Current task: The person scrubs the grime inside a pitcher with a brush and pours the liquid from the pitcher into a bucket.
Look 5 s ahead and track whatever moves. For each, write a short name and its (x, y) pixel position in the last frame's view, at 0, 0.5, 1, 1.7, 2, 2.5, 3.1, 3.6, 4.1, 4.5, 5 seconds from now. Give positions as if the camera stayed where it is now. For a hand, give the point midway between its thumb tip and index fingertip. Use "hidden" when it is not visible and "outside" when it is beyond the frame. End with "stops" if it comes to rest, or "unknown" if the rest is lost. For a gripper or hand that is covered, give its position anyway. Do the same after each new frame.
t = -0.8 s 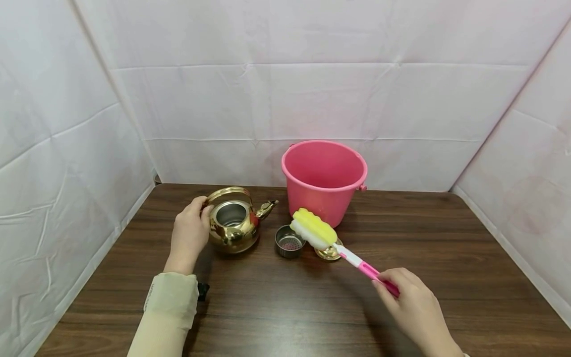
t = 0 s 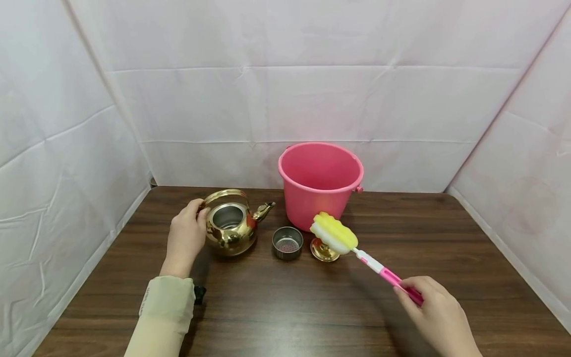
yellow sponge brush with pink and white handle: (368, 261) (383, 259) (396, 255) (399, 244) (395, 239) (387, 242) (384, 248) stops
right hand: (396, 286) (410, 286) (421, 282) (417, 267) (410, 260) (398, 263) (394, 274) (388, 273) (372, 253) (358, 243) (341, 240)

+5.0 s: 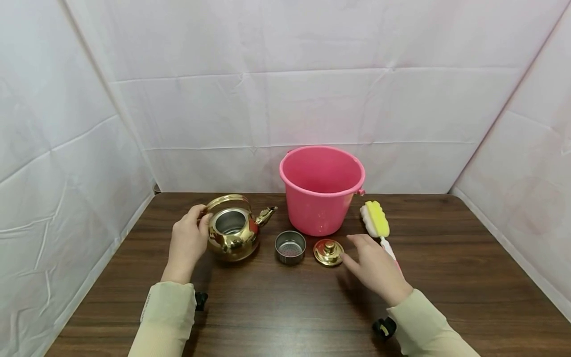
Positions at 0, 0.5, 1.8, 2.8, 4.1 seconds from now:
right hand: (345, 243) (328, 243) (298, 232) (280, 221) unknown

